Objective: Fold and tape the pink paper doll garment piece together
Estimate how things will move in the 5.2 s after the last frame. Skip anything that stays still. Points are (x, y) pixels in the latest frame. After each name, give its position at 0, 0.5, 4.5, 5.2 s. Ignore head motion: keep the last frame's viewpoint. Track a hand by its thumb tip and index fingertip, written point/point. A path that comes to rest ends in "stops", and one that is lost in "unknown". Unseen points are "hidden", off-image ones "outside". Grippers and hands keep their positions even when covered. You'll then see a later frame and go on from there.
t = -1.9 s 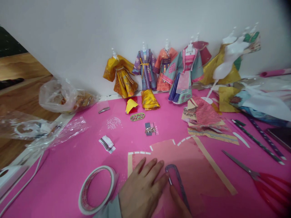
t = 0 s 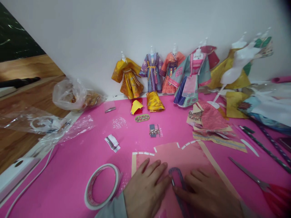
white tape roll: (103, 187) (103, 187) (124, 185) (126, 185)
left hand: (168, 186)/(173, 176) (167, 192)/(173, 175) (131, 206)/(136, 201) outside/(183, 204)
right hand: (183, 199)/(175, 188) (181, 189)/(175, 189) outside (178, 188)/(175, 193)

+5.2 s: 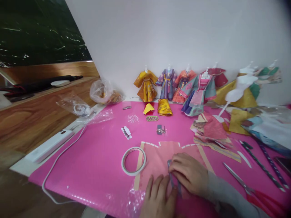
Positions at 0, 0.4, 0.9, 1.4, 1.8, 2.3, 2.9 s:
left hand: (171, 198)/(176, 187) (171, 199)/(172, 182) (179, 208)/(173, 180) (174, 201)/(173, 181) (176, 205)/(173, 182) (173, 200)/(173, 180) (166, 191)/(172, 183)
right hand: (174, 171)/(170, 175) (173, 173)/(170, 176) (174, 169)/(175, 174) (175, 171)/(175, 175) (176, 168)/(177, 171) (174, 170)/(175, 174) (171, 168)/(169, 167)

